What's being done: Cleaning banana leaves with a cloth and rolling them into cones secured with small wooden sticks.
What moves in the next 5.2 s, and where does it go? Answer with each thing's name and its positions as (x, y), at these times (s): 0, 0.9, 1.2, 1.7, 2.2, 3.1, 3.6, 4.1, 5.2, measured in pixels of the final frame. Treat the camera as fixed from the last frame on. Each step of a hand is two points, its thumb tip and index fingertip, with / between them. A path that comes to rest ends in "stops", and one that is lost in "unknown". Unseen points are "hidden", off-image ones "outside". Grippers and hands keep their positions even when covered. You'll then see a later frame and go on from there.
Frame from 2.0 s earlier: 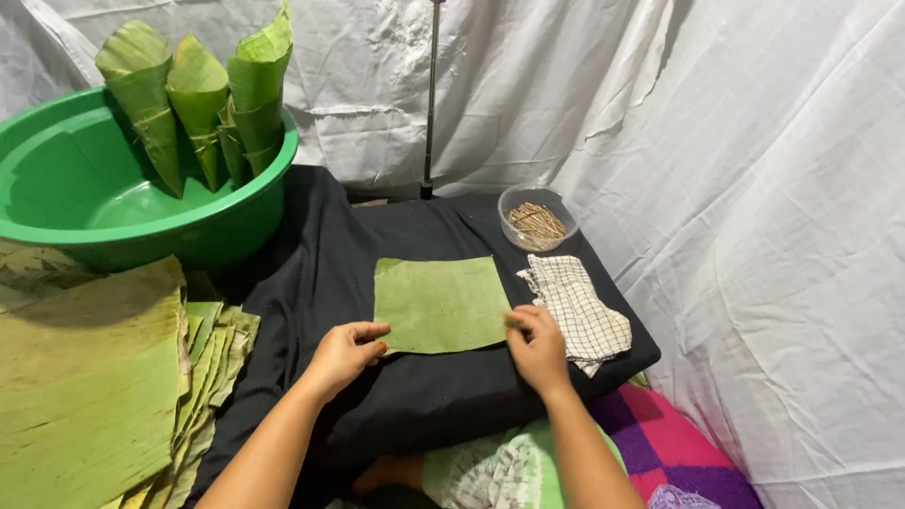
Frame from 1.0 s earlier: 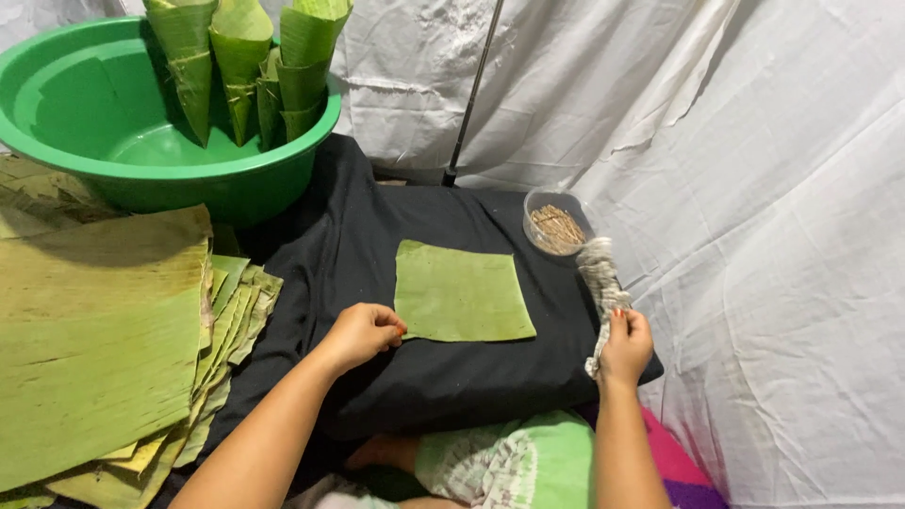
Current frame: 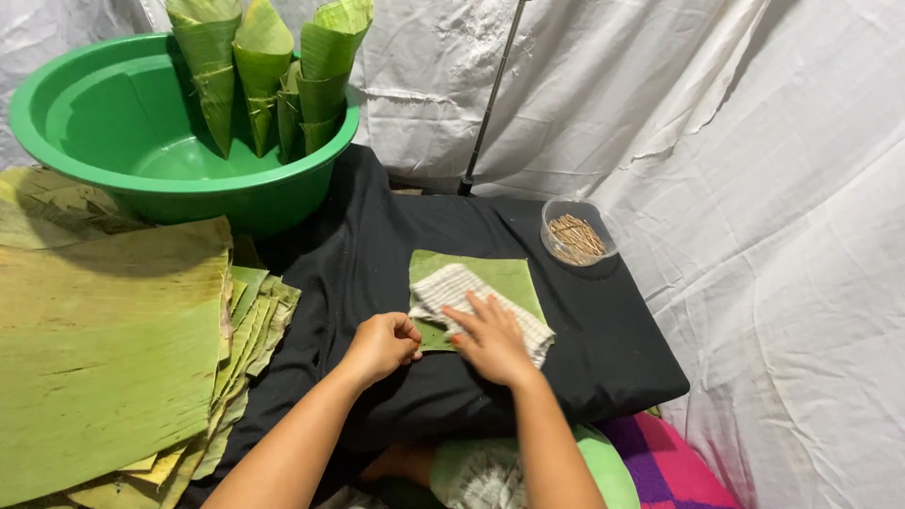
square green banana leaf piece: (478, 290) (479, 283) (458, 303) (469, 300) (487, 293) (480, 286) (449, 300) (475, 303) (465, 292)
white checkered cloth: (478, 310) (479, 305) (526, 291) (529, 226) (459, 287) (458, 305) (514, 298) (559, 286) (621, 334)
left hand: (415, 349)/(421, 344) (416, 350)/(422, 352) (415, 348)/(423, 349) (415, 347)/(423, 348) (414, 348)/(421, 351) (415, 347)/(423, 348) (415, 348)/(421, 347) (415, 347)/(421, 345) (414, 323)/(419, 315)
right hand: (453, 336)/(444, 311) (435, 329)/(424, 308) (493, 308)/(483, 284) (535, 261)/(513, 247) (434, 310)/(418, 289) (438, 307)/(417, 295) (488, 314)/(487, 289) (571, 301)/(560, 289) (535, 331)/(525, 322)

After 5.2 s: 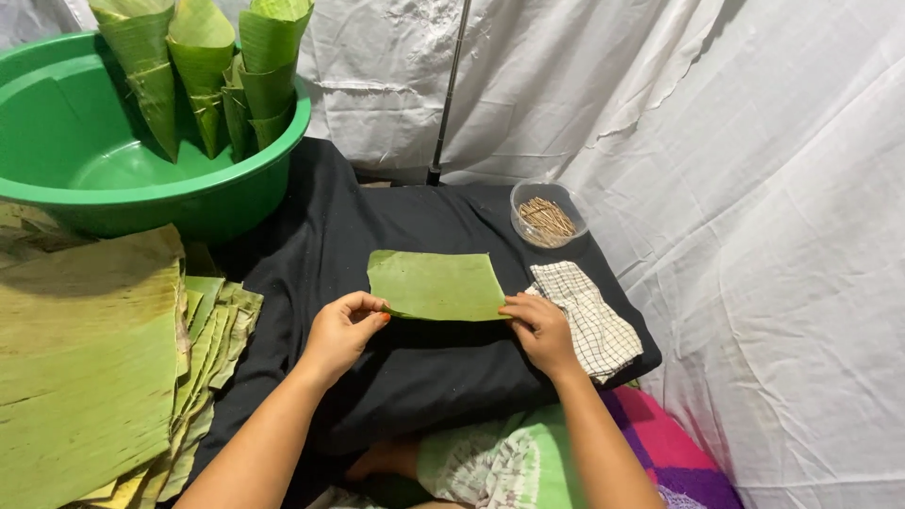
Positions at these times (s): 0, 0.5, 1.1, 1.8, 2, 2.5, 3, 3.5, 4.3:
square green banana leaf piece: (436, 286) (441, 289) (445, 287) (447, 284) (448, 284) (445, 285) (460, 275) (441, 282) (471, 266)
white checkered cloth: (587, 317) (587, 317) (587, 317) (582, 309) (588, 315) (505, 274) (439, 310) (505, 304) (436, 276)
left hand: (385, 321)/(391, 313) (379, 310)/(389, 301) (396, 306)/(395, 300) (389, 316)/(374, 282) (390, 317)/(376, 282) (394, 319)/(379, 283) (397, 319)/(386, 296) (389, 317)/(395, 294) (389, 318)/(398, 298)
right hand: (511, 319)/(499, 311) (529, 287)/(521, 286) (487, 249)/(487, 244) (545, 306)/(558, 289) (566, 317)/(568, 305) (505, 272)/(502, 269) (398, 329)/(389, 294) (491, 307)/(474, 284) (413, 272)/(396, 257)

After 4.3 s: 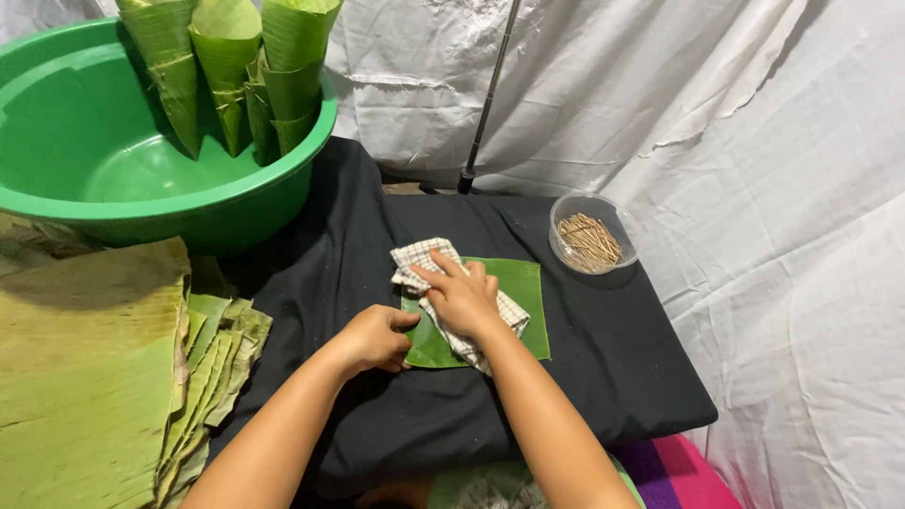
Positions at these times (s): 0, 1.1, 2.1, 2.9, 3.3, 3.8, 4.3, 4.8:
square green banana leaf piece: (498, 290) (459, 310) (464, 308) (475, 311) (472, 305) (471, 307) (476, 305) (465, 313)
white checkered cloth: (458, 301) (525, 291) (548, 338) (619, 346) (633, 352) stops
left hand: (404, 344)/(414, 320) (405, 345)/(411, 320) (405, 344)/(411, 319) (414, 373)/(420, 324) (416, 333)/(425, 325) (400, 346)/(416, 314) (408, 301)/(416, 298) (394, 330)/(389, 298)
right hand: (433, 291)/(416, 272) (500, 277)/(496, 256) (525, 335)/(515, 309) (592, 329)/(590, 314) (548, 352)/(552, 327) (547, 337)/(539, 335) (546, 271)/(544, 266) (521, 294)/(522, 273)

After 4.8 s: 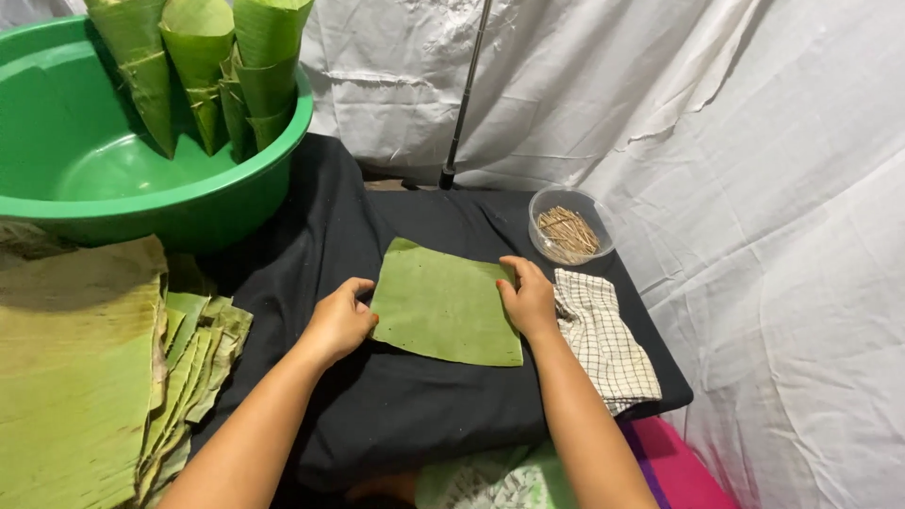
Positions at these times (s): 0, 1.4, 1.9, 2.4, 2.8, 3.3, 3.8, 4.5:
square green banana leaf piece: (445, 304) (450, 302) (450, 298) (444, 300) (445, 299) (447, 296) (450, 288) (438, 276)
left hand: (375, 322)/(371, 291) (421, 333)/(409, 287) (396, 330)/(421, 299) (388, 328)/(420, 301) (390, 326)/(422, 301) (422, 385)/(434, 327) (416, 365)/(429, 334) (382, 286)/(386, 297)
right hand: (501, 285)/(502, 263) (500, 291)/(496, 286) (504, 302)/(497, 296) (481, 243)/(446, 269) (479, 250)/(441, 280) (493, 243)/(452, 280) (468, 271)/(452, 279) (453, 298)/(451, 289)

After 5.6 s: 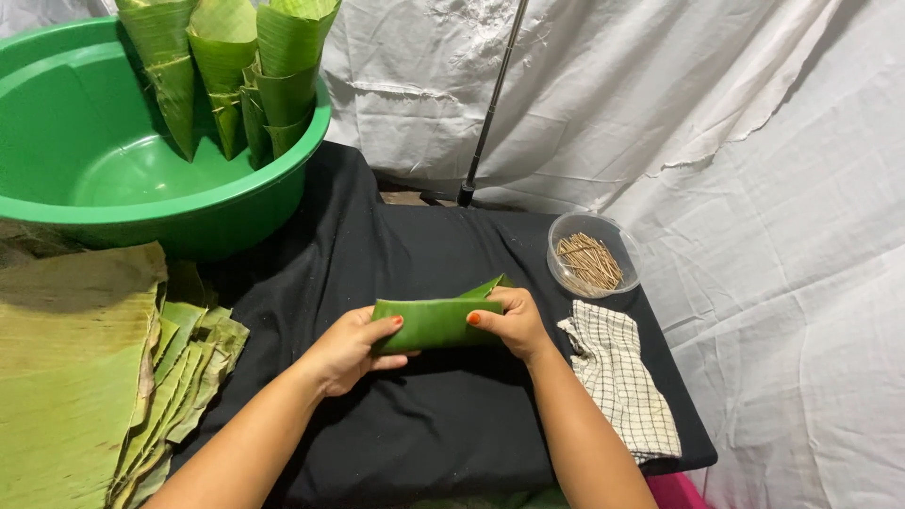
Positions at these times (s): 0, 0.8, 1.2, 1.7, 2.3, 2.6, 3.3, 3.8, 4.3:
square green banana leaf piece: (438, 320) (448, 320) (447, 331) (454, 319) (460, 320) (464, 322) (446, 268) (461, 277) (467, 278)
left hand: (400, 320)/(407, 324) (398, 324)/(410, 307) (408, 379)/(424, 353) (419, 376)/(420, 370) (417, 322)/(438, 385) (423, 336)/(441, 388) (415, 316)/(420, 337) (416, 328)/(441, 323) (423, 326)/(441, 295)
right hand: (462, 318)/(489, 330) (466, 324)/(478, 328) (471, 326)/(494, 308) (480, 337)/(475, 287) (497, 334)/(488, 281) (506, 332)/(502, 282) (440, 325)/(486, 243) (451, 324)/(486, 253) (460, 331)/(478, 259)

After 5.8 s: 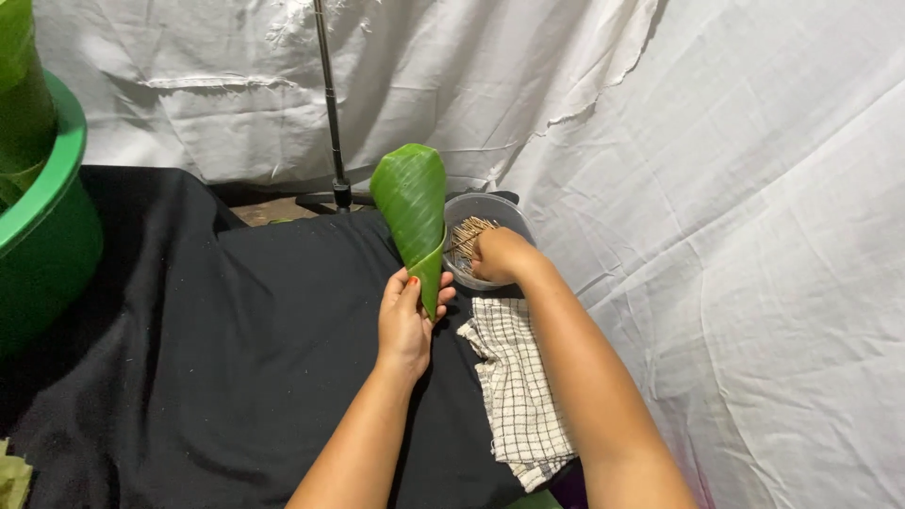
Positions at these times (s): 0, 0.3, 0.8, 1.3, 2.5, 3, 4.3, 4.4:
square green banana leaf piece: (414, 219) (415, 218) (418, 220) (408, 217) (423, 208) (439, 209) stops
small wooden stick: hidden hidden (492, 248) (443, 260) (423, 265) (429, 268) (439, 265) (439, 265)
left hand: (411, 279)/(417, 266) (412, 278)/(419, 266) (414, 277)/(419, 266) (408, 277)/(410, 265) (406, 270)/(410, 246) (411, 273)/(419, 250) stops
right hand: (475, 269)/(483, 270) (480, 258)/(484, 261) (500, 255)/(492, 252) (456, 269)/(448, 267) (432, 273)/(425, 268) (428, 272)/(434, 268) (441, 269)/(466, 263) (441, 269)/(466, 263)

